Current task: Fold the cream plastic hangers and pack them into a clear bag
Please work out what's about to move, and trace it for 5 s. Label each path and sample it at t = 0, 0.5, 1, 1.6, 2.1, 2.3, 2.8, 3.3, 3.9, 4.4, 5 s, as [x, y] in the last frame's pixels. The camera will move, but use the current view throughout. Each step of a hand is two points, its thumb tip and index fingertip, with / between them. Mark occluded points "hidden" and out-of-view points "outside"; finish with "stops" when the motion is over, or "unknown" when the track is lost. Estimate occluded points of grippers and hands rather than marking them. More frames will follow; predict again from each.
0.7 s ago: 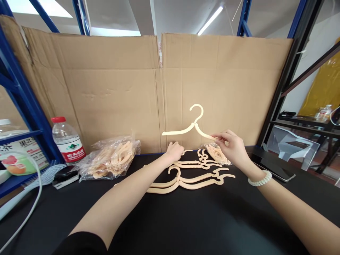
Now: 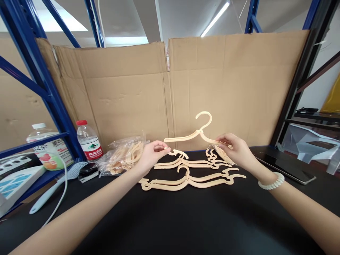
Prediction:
cream plastic folding hanger: [200, 132] [193, 147] [198, 148] [204, 159] [203, 159] [206, 161] [206, 164] [208, 167] [204, 171] stops
cream hanger end piece: [177, 152] [147, 161] [157, 160] [151, 162] [148, 169] [149, 171] [150, 167] [149, 166] [152, 168] [151, 171] [154, 172]
left hand: [172, 149]/[167, 148] [153, 159]/[151, 160] [154, 172]/[157, 162] [155, 168]/[155, 169] [162, 173]/[161, 171] [162, 174]/[160, 173] [162, 172]/[160, 178] [162, 175]/[161, 175] [163, 180]/[162, 182] [163, 181]/[160, 183] [166, 186]/[162, 187]
right hand: [218, 144]/[216, 143] [209, 156]/[207, 158] [207, 160]/[208, 164] [203, 165]/[210, 171] [203, 164]/[202, 168] [202, 164]/[199, 165] [202, 167]/[196, 168] [203, 170]/[197, 170] [202, 175]/[196, 178] [203, 178]/[195, 178] [203, 178]/[200, 182]

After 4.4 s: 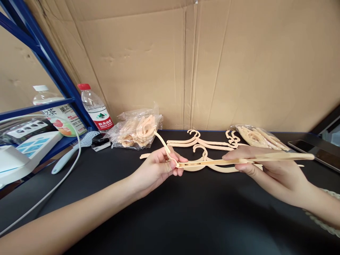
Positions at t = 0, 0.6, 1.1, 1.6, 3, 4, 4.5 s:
cream plastic folding hanger: [242, 161] [242, 161] [242, 161] [242, 157] [206, 158] [203, 158] [202, 158]
cream hanger end piece: [167, 149] [170, 150] [169, 150] [160, 158] [152, 171] [150, 167] [152, 165]
left hand: [183, 162]/[177, 163] [185, 168]/[179, 168] [187, 167]/[178, 168] [186, 162]/[176, 166] [201, 212]/[200, 205] [197, 210]/[201, 176] [190, 191]/[192, 162]
right hand: [237, 165]/[224, 164] [236, 164]/[230, 169] [235, 165]/[225, 167] [237, 160]/[236, 171] [223, 172]/[228, 176] [211, 174]/[207, 155] [209, 169]/[208, 159]

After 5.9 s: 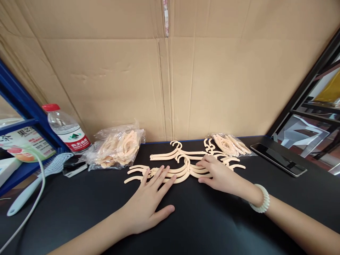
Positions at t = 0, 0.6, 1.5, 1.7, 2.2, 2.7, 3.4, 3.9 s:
cream hanger end piece: [210, 144] [210, 144] [210, 144] [210, 144] [210, 144] [206, 145] [178, 156] [152, 172]
left hand: [172, 206]/[178, 177] [167, 202]/[174, 176] [160, 188]/[169, 181] [162, 193]/[173, 185] [166, 204]/[177, 206] [164, 206]/[175, 208] [169, 199]/[178, 185] [162, 179]/[164, 186]
right hand: [201, 177]/[197, 169] [203, 163]/[199, 161] [221, 143]/[219, 145] [222, 143]/[219, 145] [220, 144]/[217, 146] [207, 148]/[205, 152] [189, 152]/[189, 149] [184, 159]/[180, 156]

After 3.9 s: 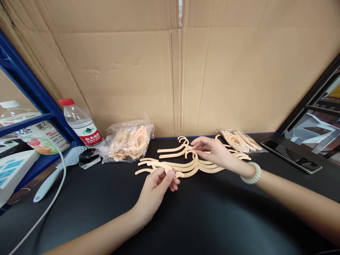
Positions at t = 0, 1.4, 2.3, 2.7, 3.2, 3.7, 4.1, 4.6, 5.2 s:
cream plastic folding hanger: [188, 149] [222, 152] [228, 174] [228, 180] [228, 185] [227, 180] [224, 168] [199, 184] [198, 176]
cream hanger end piece: [164, 166] [166, 168] [163, 166] [168, 169] [165, 171] [160, 180] [160, 182] [153, 178] [150, 176]
left hand: [177, 172]/[177, 179] [181, 178]/[176, 181] [175, 176]/[174, 179] [179, 186]/[175, 186] [179, 182]/[175, 186] [179, 182]/[173, 185] [181, 183]/[175, 187] [199, 244]/[213, 250] [166, 194]/[181, 189]
right hand: [196, 154]/[191, 151] [222, 161]/[224, 171] [223, 178]/[225, 185] [224, 181]/[213, 175] [227, 187]/[215, 181] [221, 181]/[220, 190] [218, 167]/[219, 177] [204, 174]/[202, 168] [215, 182]/[219, 185]

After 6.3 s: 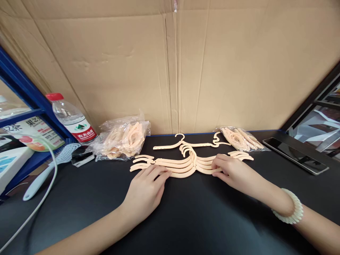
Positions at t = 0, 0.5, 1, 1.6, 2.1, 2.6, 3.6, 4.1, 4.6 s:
cream plastic folding hanger: [181, 142] [181, 142] [181, 142] [181, 142] [181, 142] [181, 142] [181, 142] [184, 127] hidden
cream hanger end piece: [216, 137] [216, 137] [216, 137] [216, 135] [214, 133] [188, 151] [151, 165] [154, 163] [153, 169]
left hand: [162, 178]/[172, 175] [171, 192]/[182, 189] [173, 196]/[184, 198] [173, 198]/[184, 198] [174, 199]/[183, 200] [175, 187]/[179, 168] [167, 171]/[159, 177] [167, 173]/[164, 175] [168, 175]/[163, 177]
right hand: [217, 170]/[217, 174] [229, 145]/[227, 147] [239, 136]/[237, 138] [219, 138]/[214, 141] [216, 132]/[216, 135] [189, 151]/[193, 152] [191, 146]/[191, 147] [196, 138]/[196, 138] unknown

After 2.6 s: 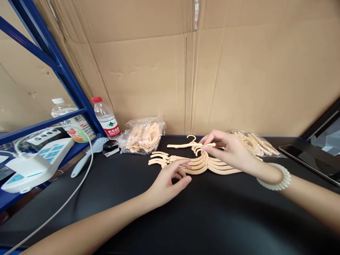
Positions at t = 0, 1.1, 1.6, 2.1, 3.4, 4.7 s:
cream plastic folding hanger: [193, 143] [193, 142] [196, 128] hidden [234, 158] [230, 170]
cream hanger end piece: [202, 147] [169, 157] [172, 156] [170, 160] [169, 158] [166, 160]
left hand: [189, 177]/[192, 162] [183, 163]/[175, 168] [183, 164]/[179, 167] [184, 166]/[178, 168] [181, 166]/[179, 170] [181, 168]/[175, 171]
right hand: [203, 147]/[207, 148] [202, 146]/[202, 147] [208, 139]/[208, 138] unknown

